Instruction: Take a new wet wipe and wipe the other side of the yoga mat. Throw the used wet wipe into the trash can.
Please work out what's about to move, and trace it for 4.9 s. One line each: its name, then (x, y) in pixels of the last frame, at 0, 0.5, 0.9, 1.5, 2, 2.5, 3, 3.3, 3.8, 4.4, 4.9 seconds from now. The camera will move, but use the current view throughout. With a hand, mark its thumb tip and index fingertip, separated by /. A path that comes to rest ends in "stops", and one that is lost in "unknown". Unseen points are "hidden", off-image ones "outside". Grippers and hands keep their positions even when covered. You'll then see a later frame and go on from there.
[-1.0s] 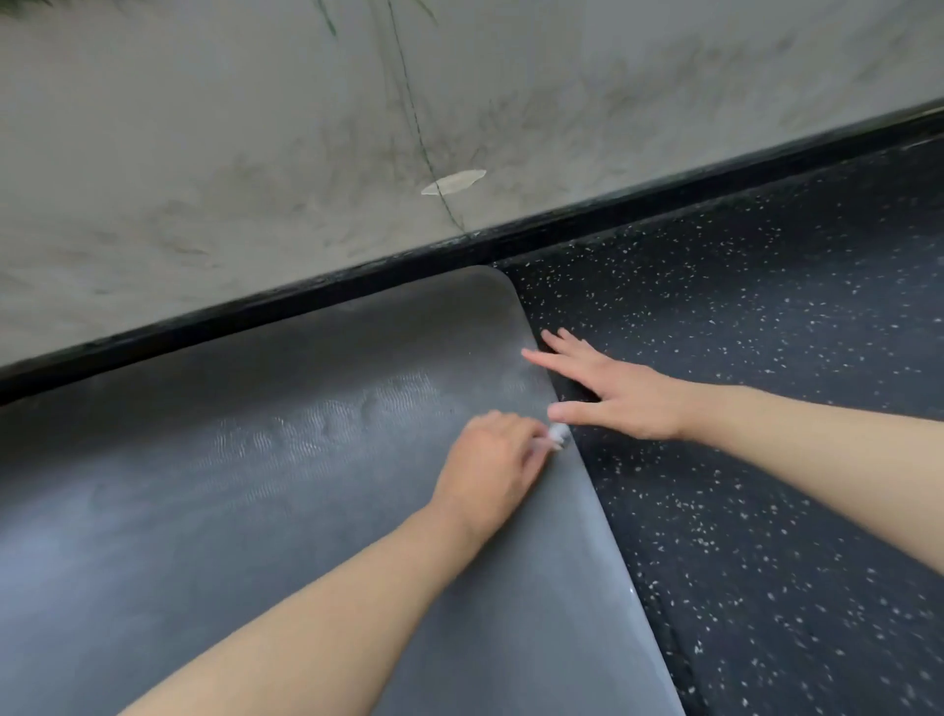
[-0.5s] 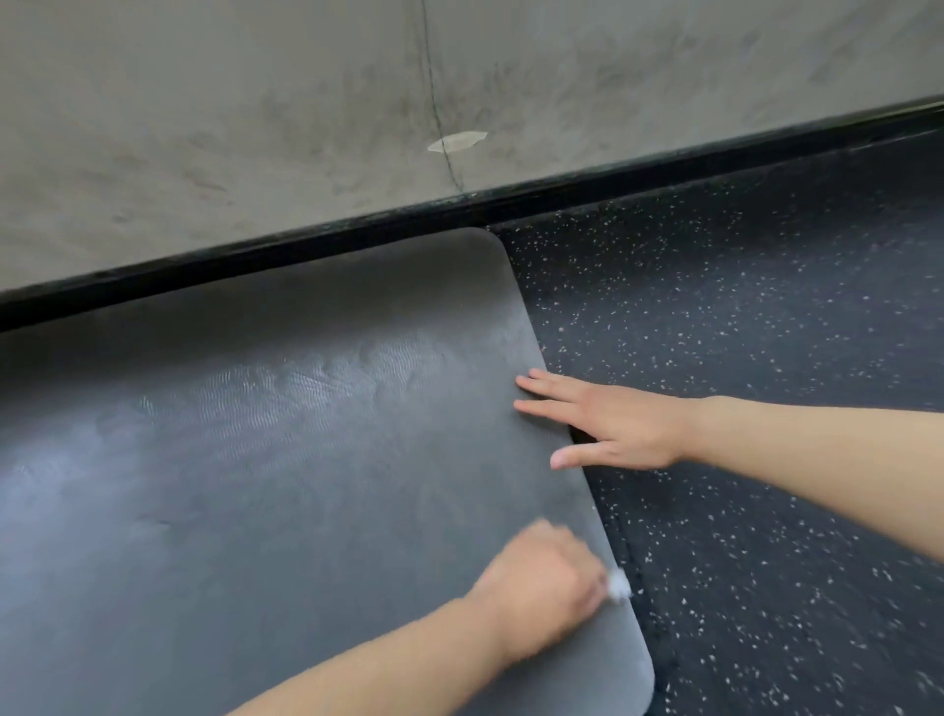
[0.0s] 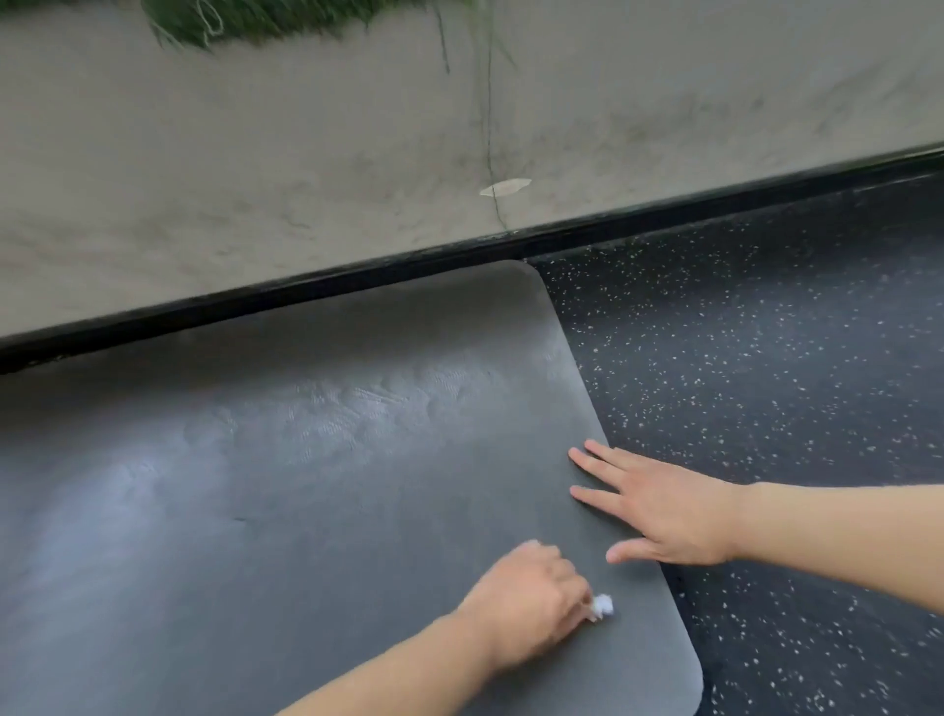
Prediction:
small crumpled white wet wipe: (600, 607) (350, 413) (402, 412) (417, 339) (430, 407) (311, 424) outside hidden hidden hidden hidden
left hand: (585, 597)/(568, 603) (344, 421)/(333, 432) (388, 426)/(379, 431) (408, 341)/(398, 352) (423, 409)/(408, 412) (320, 435)/(319, 416) outside unknown
right hand: (597, 545)/(571, 473) (533, 612)/(528, 479) (507, 640)/(513, 481) (511, 637)/(512, 479) (518, 637)/(520, 481) (313, 414)/(358, 370) outside unknown

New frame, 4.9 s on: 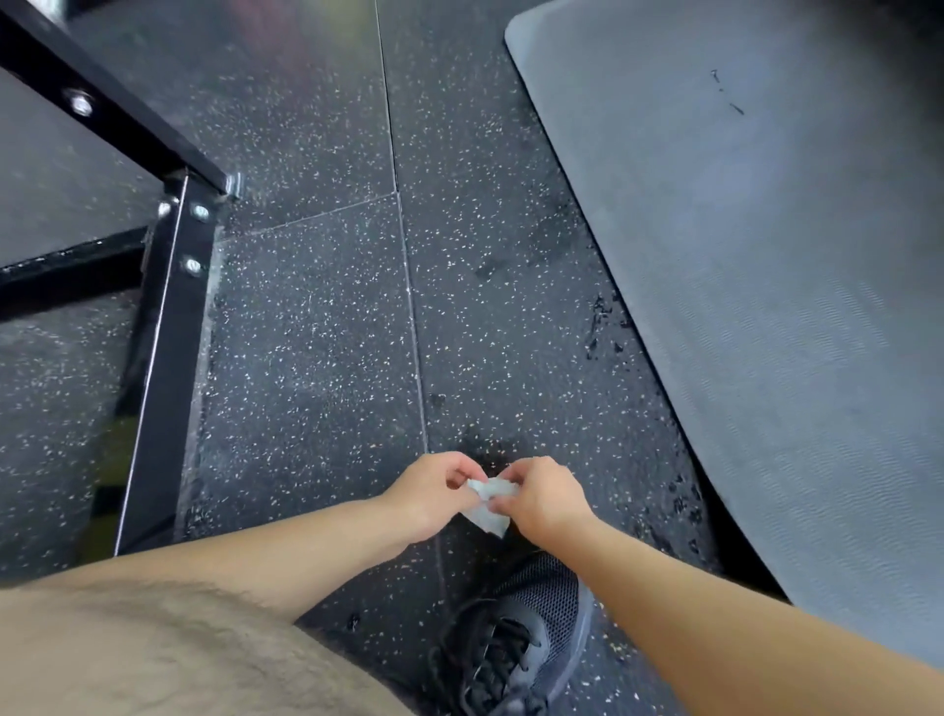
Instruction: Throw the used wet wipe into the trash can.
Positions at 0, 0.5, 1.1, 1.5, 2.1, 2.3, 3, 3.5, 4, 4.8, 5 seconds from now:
white wet wipe: (490, 503) (739, 263) hidden hidden hidden hidden hidden hidden outside outside outside
left hand: (480, 495)/(487, 483) (745, 243)/(728, 220) unknown
right hand: (491, 503)/(496, 488) (772, 258)/(769, 230) unknown

